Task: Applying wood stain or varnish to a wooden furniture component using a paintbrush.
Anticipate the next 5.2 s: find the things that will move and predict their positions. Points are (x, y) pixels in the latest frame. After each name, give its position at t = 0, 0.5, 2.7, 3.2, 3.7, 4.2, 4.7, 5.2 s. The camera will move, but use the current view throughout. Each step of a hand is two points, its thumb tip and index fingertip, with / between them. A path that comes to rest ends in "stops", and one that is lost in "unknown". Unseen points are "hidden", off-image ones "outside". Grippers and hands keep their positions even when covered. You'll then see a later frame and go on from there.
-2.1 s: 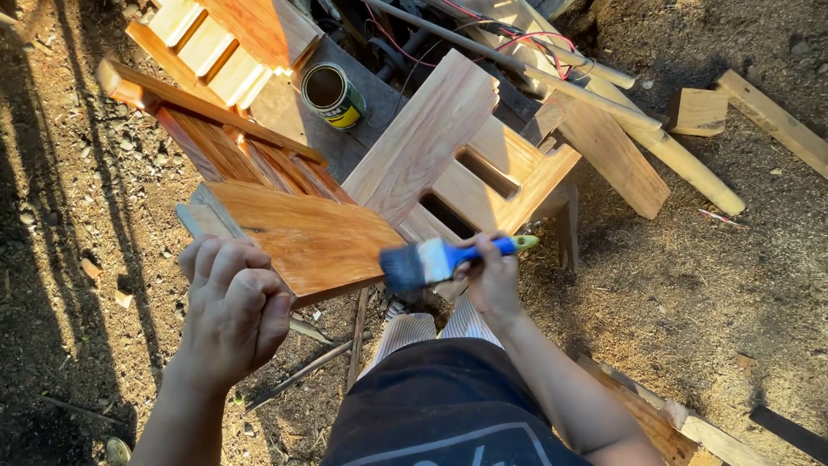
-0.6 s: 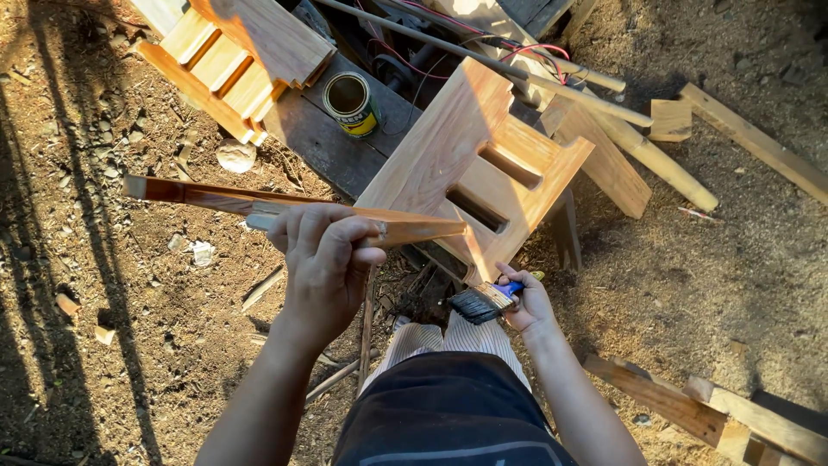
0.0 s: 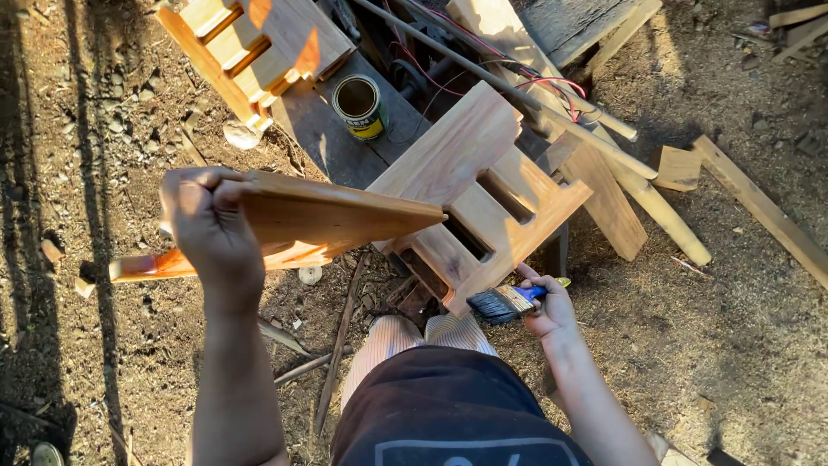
blue-handled paintbrush: (517, 299) (524, 314) hidden hidden hidden (354, 119) (355, 118) (353, 129)
slotted wooden furniture panel: (304, 227) (166, 190) (266, 34) (295, 60) (267, 69) stops
left hand: (232, 176)/(243, 192) outside/(29, 190) outside outside (225, 92)/(220, 100) (249, 205)/(253, 211) (212, 211)/(215, 217) (217, 214)/(220, 221)
right hand: (535, 278)/(519, 265) (545, 298)/(536, 285) unknown

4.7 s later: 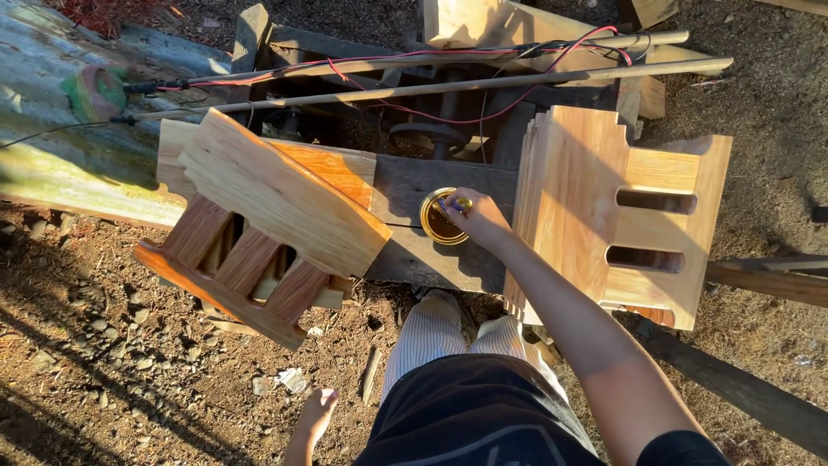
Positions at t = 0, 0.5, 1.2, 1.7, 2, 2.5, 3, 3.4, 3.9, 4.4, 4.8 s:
blue-handled paintbrush: (452, 207) (448, 217) (452, 225) (457, 229) (455, 236) (474, 217) (511, 246) (616, 296) (806, 345) (792, 312) (798, 318)
left hand: (338, 389)/(335, 389) (342, 386)/(340, 386) (348, 372)/(343, 369) (350, 365)/(345, 362) (352, 362)/(346, 358) (348, 364)/(350, 372) (396, 322)/(389, 312) (521, 297)/(522, 264) (572, 262)/(542, 239) (581, 212)/(547, 204) (625, 88)/(593, 68)
right hand: (446, 213)/(446, 208) (443, 223)/(444, 216) (449, 238)/(449, 229) (458, 248)/(454, 235) (460, 271)/(450, 259) (505, 219)/(498, 218) (537, 234)/(520, 232) (627, 266)/(624, 279) (791, 310)/(796, 316) (784, 291)/(786, 296) (797, 299)/(789, 301)

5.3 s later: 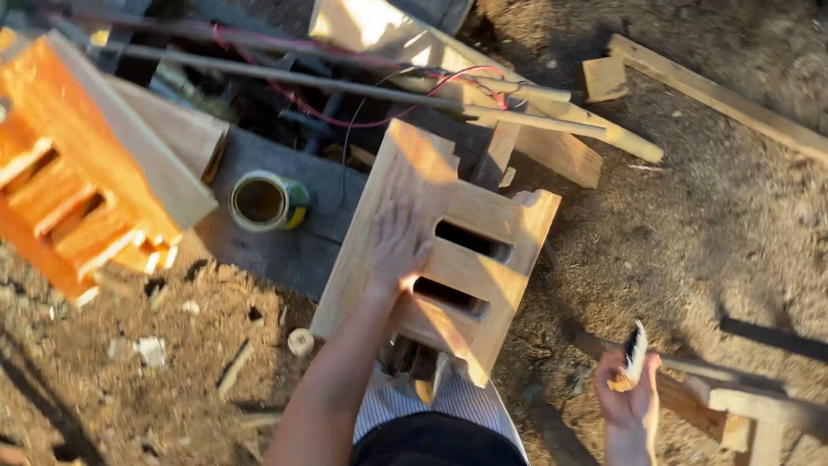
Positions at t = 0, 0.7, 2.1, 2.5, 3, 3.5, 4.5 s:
blue-handled paintbrush: (631, 360) (373, 273) (319, 254) (378, 148) (406, 154) (418, 143) (403, 301)
slotted wooden furniture panel: (437, 252) (437, 252) (437, 252) (399, 272) (398, 263) (387, 263) (343, 319)
left hand: (428, 247)/(413, 211) (312, 395)/(296, 393) (330, 457)/(328, 445) (281, 351)/(296, 337) (274, 346)/(297, 332) (238, 357)/(260, 341) outside
right hand: (656, 360)/(636, 347) (379, 258)/(383, 247) (320, 253)/(321, 243) (371, 144)/(378, 137) (411, 140)/(414, 136) (423, 132)/(426, 132) (417, 286)/(427, 272)

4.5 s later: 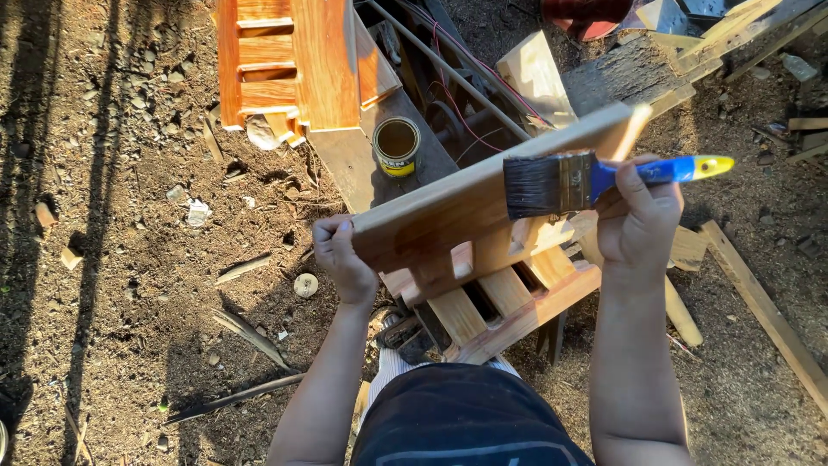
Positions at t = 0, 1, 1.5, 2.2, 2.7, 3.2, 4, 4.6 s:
blue-handled paintbrush: (602, 179) (517, 257) (477, 250) (470, 225) (450, 232) (539, 221) (509, 253) (807, 206)
slotted wooden furniture panel: (481, 220) (495, 266) (499, 256) (524, 253) (525, 251) (507, 254) (515, 250) (525, 246)
left hand: (340, 224)/(344, 229) (351, 248)/(359, 239) (351, 245)/(353, 253) (347, 246)/(352, 252) (345, 250)/(351, 252) (342, 242)/(347, 244) stops
right hand: (629, 165)/(635, 164) (494, 246)/(514, 239) (463, 242)/(491, 226) (453, 221)/(478, 207) (429, 225)/(457, 211) (530, 212)/(554, 204) (497, 262)/(501, 242) (803, 203)/(823, 206)

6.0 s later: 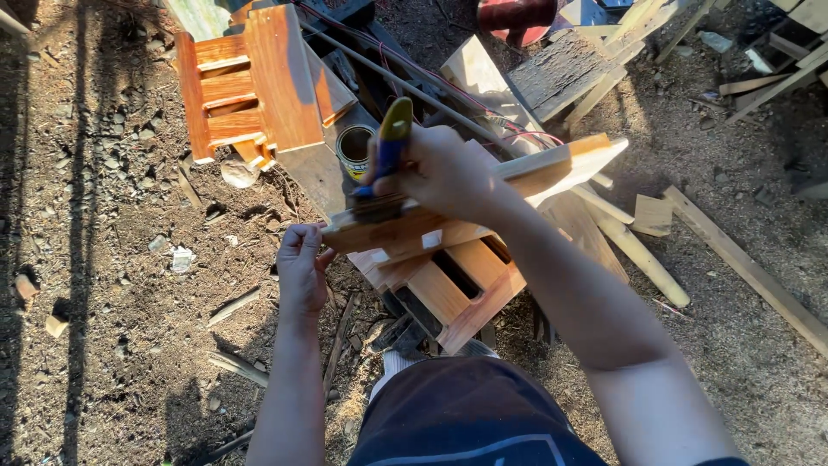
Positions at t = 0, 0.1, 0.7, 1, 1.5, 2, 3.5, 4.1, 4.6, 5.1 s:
blue-handled paintbrush: (384, 162) (366, 172) (643, 182) (667, 231) (676, 232) (647, 219) (483, 241) (387, 178) (378, 193) (414, 165)
slotted wooden furniture panel: (466, 210) (468, 206) (458, 205) (461, 202) (463, 192) (451, 201) (422, 270) (418, 270) (421, 265) (426, 276)
left hand: (311, 229)/(314, 233) (309, 230)/(311, 234) (310, 222)/(315, 221) (301, 227)/(333, 216) (304, 238)/(326, 225) (313, 243)/(320, 243) (314, 332)/(336, 327) (310, 329)/(328, 331) (307, 331)/(332, 333) (315, 340)/(329, 338)
right hand: (379, 187)/(373, 155) (366, 189)/(368, 161) (648, 184)/(671, 178) (702, 247)/(689, 240) (708, 249)/(691, 248) (677, 233)/(659, 233) (500, 225)/(501, 227) (383, 188)/(381, 178) (376, 201)/(377, 192) (416, 164)/(417, 159)

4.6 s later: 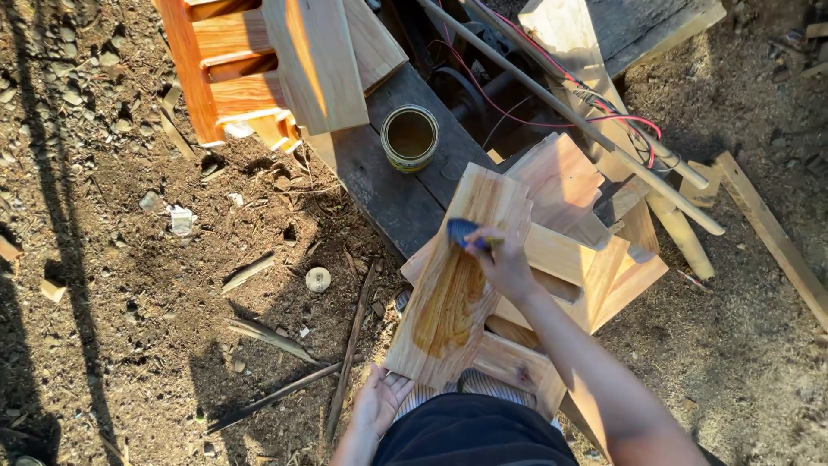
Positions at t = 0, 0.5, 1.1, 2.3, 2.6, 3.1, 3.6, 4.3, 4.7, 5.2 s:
blue-handled paintbrush: (474, 238) (512, 189) (489, 189) (497, 284) (480, 335) (510, 297) (495, 315) (451, 356) (438, 337) (441, 342)
slotted wooden furniture panel: (492, 287) (495, 296) (493, 295) (509, 299) (508, 304) (515, 312) (511, 312) (504, 308) (500, 300) (510, 294)
left hand: (372, 365)/(395, 362) (380, 371)/(391, 363) (376, 370)/(390, 368) (382, 370)/(394, 366) (383, 369)/(395, 368) (377, 371)/(394, 371) (378, 371)/(393, 366) (349, 371)/(390, 359) (347, 374)/(386, 358) (320, 411)/(347, 402)
right hand: (470, 248)/(474, 238) (515, 188)/(517, 182) (494, 187)/(491, 182) (490, 297)/(506, 290) (483, 335)/(485, 327) (518, 306)/(513, 299) (501, 316)/(502, 307) (446, 364)/(448, 354) (437, 347)/(433, 347) (436, 340)/(441, 338)

